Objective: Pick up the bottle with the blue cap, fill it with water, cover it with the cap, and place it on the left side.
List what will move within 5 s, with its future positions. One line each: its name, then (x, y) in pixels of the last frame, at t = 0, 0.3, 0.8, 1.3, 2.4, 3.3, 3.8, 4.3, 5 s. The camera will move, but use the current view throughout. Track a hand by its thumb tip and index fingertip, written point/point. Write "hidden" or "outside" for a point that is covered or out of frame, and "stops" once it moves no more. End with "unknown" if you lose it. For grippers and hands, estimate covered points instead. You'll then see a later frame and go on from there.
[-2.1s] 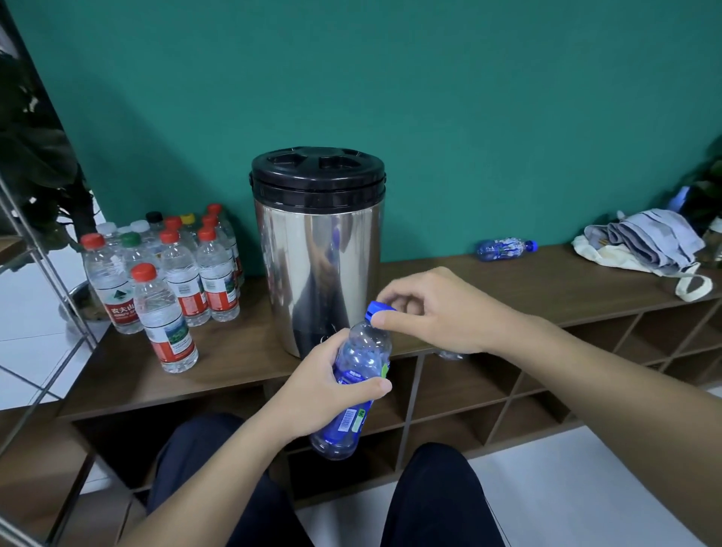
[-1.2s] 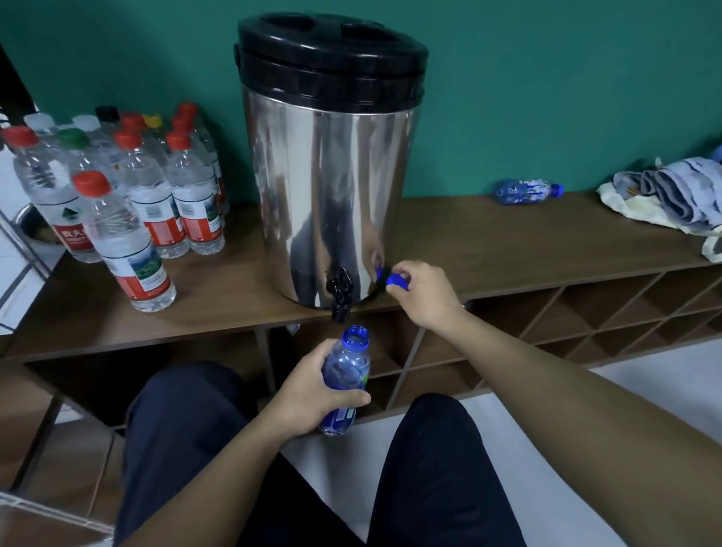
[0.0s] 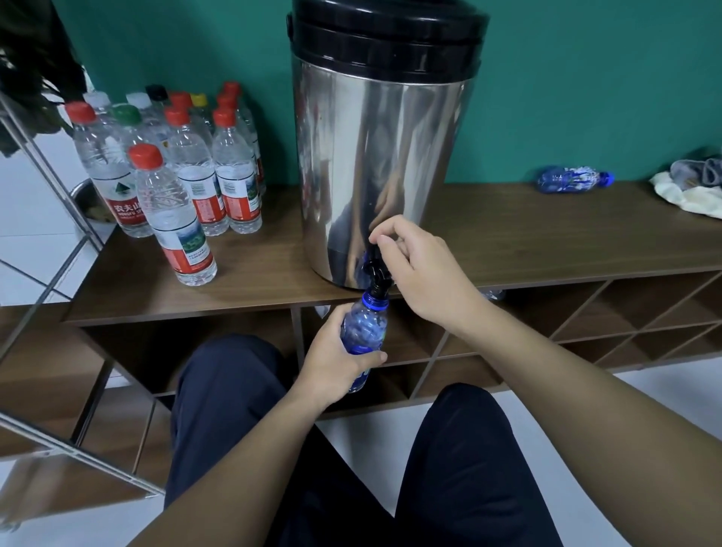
black dispenser tap lever: (376, 256) (393, 266) (384, 271) stops
right hand: (387, 238)/(375, 248) (409, 239)/(390, 255) (390, 251)/(379, 274) (393, 255)/(382, 274) stops

